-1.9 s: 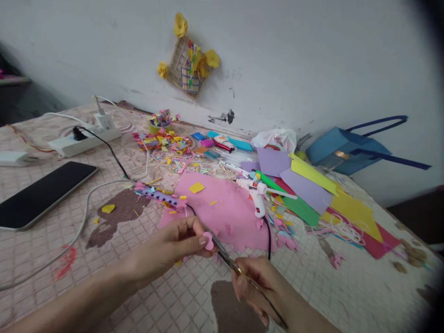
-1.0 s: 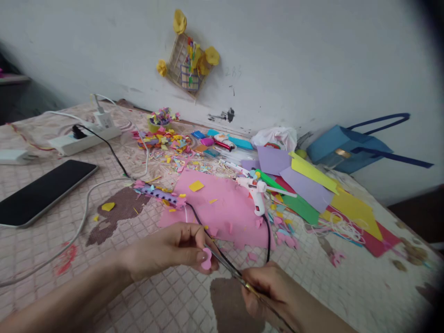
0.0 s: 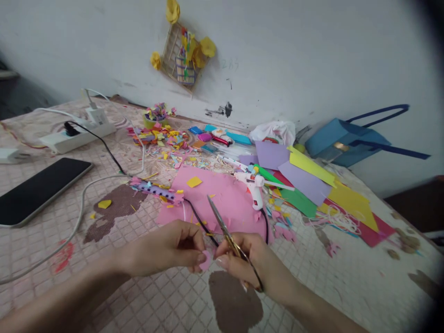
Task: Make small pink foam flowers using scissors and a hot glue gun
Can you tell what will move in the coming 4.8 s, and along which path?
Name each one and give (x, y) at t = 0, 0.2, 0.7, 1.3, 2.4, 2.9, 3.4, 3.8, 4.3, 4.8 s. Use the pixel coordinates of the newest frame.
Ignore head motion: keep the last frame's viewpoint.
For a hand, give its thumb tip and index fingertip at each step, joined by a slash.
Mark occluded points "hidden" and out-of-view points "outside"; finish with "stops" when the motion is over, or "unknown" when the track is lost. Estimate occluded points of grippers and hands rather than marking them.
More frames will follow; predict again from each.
gold-handled scissors: (233, 245) (222, 244) (227, 230) (233, 229) (232, 259) (232, 258) (232, 259) (233, 260) (238, 264) (243, 271)
small pink foam piece: (205, 261) (205, 265) (210, 246) (209, 234) (206, 228) (207, 228) (207, 228) (207, 229) (208, 234) (208, 243)
left hand: (212, 261)/(205, 265) (210, 265)/(203, 271) (216, 249)/(210, 252) (214, 233)/(208, 243) (211, 226)/(206, 234) (211, 226)/(206, 235) (210, 226)/(207, 235) (211, 226)/(207, 236) (211, 231)/(208, 239) (214, 241)/(207, 246)
right hand: (216, 259)/(219, 262) (211, 266)/(212, 266) (212, 243)/(217, 249) (224, 230)/(222, 249) (229, 261)/(229, 285) (230, 261)/(228, 285) (231, 261)/(230, 285) (232, 260)/(232, 285) (239, 269)/(244, 291) (247, 279)/(252, 303)

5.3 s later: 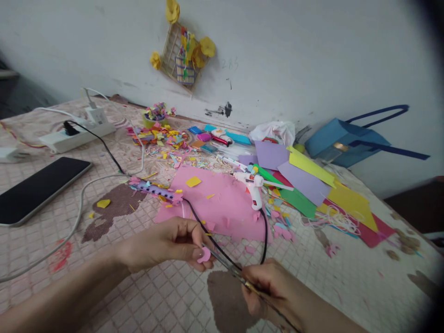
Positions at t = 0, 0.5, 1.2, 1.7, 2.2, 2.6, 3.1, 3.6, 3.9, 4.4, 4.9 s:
gold-handled scissors: (249, 285) (251, 272) (217, 247) (228, 228) (228, 230) (224, 256) (220, 257) (219, 255) (222, 256) (229, 261) (232, 264)
small pink foam piece: (205, 254) (204, 258) (205, 266) (207, 231) (204, 226) (201, 220) (199, 219) (198, 218) (199, 219) (201, 222) (203, 232)
left hand: (210, 257)/(202, 257) (208, 261)/(202, 264) (210, 264)/(207, 268) (215, 233)/(213, 236) (207, 225)/(208, 235) (205, 219)/(205, 229) (205, 217)/(204, 226) (204, 218)/(202, 224) (204, 218)/(202, 227) (205, 220)/(200, 229) (208, 230)/(201, 237)
right hand: (242, 295)/(258, 318) (233, 283)/(249, 299) (211, 267)/(214, 267) (211, 233)/(214, 243) (218, 232)/(216, 250) (220, 256)/(218, 279) (217, 262)/(214, 280) (216, 261)/(213, 278) (219, 264)/(219, 280) (220, 269)/(229, 284) (234, 268)/(232, 292)

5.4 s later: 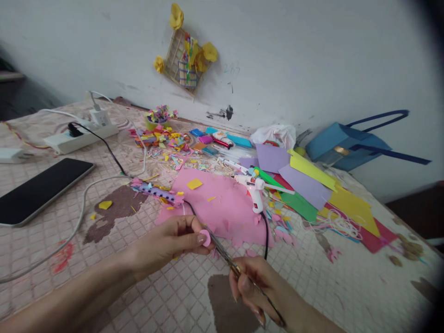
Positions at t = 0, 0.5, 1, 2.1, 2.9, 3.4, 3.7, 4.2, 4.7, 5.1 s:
gold-handled scissors: (236, 270) (236, 270) (237, 271) (244, 261) (223, 240) (227, 228) (229, 241) (229, 262) stops
small pink foam piece: (205, 238) (205, 238) (205, 240) (205, 261) (207, 255) (209, 233) (205, 230) (205, 227) stops
left hand: (212, 237)/(201, 242) (211, 236)/(203, 243) (212, 239)/(204, 245) (211, 265)/(205, 268) (214, 257)/(208, 259) (214, 234)/(209, 241) (210, 228)/(204, 239) (208, 227)/(202, 237) stops
right hand: (239, 276)/(236, 299) (233, 274)/(234, 298) (226, 280)/(239, 299) (227, 276)/(237, 285) (210, 256)/(214, 259) (210, 232)/(214, 242) (226, 243)/(220, 262) (229, 265)/(223, 288) stops

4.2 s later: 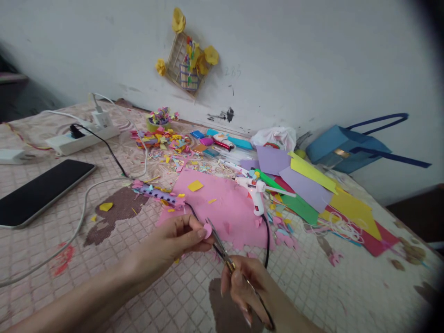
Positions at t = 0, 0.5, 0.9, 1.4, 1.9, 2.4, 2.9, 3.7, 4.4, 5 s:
gold-handled scissors: (231, 265) (230, 264) (231, 264) (231, 263) (235, 267) (240, 276) (247, 286) (255, 294) (259, 296) (258, 296)
small pink foam piece: (207, 230) (206, 229) (206, 229) (206, 228) (207, 231) (208, 237) (207, 249) (203, 268) (202, 273) (201, 275)
left hand: (209, 230)/(204, 240) (209, 229)/(204, 239) (209, 228)/(204, 238) (211, 228)/(204, 235) (210, 229)/(205, 237) (212, 238)/(204, 245) (210, 252)/(202, 250) (207, 272)/(198, 266) (206, 279)/(199, 269) (207, 281)/(198, 271)
right hand: (232, 269)/(224, 292) (231, 267)/(225, 290) (231, 268)/(226, 289) (230, 269)/(226, 289) (234, 273)/(230, 295) (241, 286)/(242, 305) (237, 288)/(252, 319) (255, 317)/(266, 328) (250, 315)/(266, 331) (250, 314)/outside

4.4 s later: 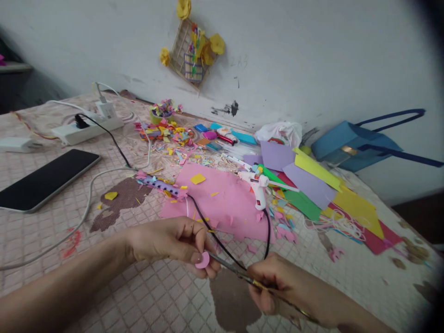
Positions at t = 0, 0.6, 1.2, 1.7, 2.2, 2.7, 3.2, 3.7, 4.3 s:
gold-handled scissors: (258, 285) (257, 285) (257, 286) (226, 248) (230, 237) (236, 227) (243, 256) (236, 257) (241, 260)
small pink foam piece: (203, 260) (203, 262) (202, 266) (211, 266) (215, 249) (213, 230) (209, 223) stops
left hand: (207, 266)/(200, 257) (209, 268)/(200, 259) (208, 272)/(198, 262) (217, 270)/(211, 275) (219, 256)/(213, 256) (220, 233)/(212, 239) (214, 224)/(209, 232) stops
right hand: (249, 301)/(264, 317) (249, 301)/(263, 322) (253, 316)/(270, 322) (213, 277)/(216, 265) (216, 251)/(220, 255) (216, 230)/(221, 241) (238, 254)/(235, 280) (232, 260)/(232, 284) (239, 259)/(245, 285)

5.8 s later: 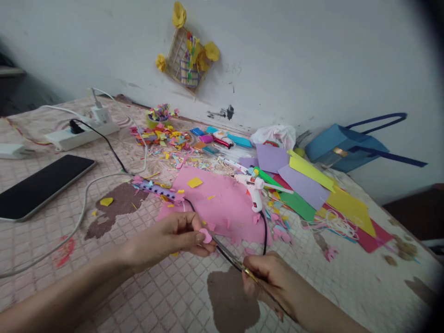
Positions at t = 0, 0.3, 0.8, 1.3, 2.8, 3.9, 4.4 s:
gold-handled scissors: (249, 274) (249, 275) (241, 268) (233, 260) (230, 256) (230, 255) (231, 228)
small pink foam piece: (205, 236) (206, 236) (206, 230) (205, 222) (203, 219) (202, 219) (212, 236)
left hand: (210, 237)/(204, 240) (210, 237)/(203, 239) (209, 229)/(205, 237) (208, 223)/(206, 231) (206, 220)/(205, 229) (206, 220)/(206, 228) (213, 234)/(212, 245)
right hand: (235, 280)/(259, 297) (236, 281)/(252, 302) (244, 274)/(245, 295) (232, 264)/(232, 285) (228, 262)/(233, 281) (223, 256)/(227, 276) (212, 237)/(213, 243)

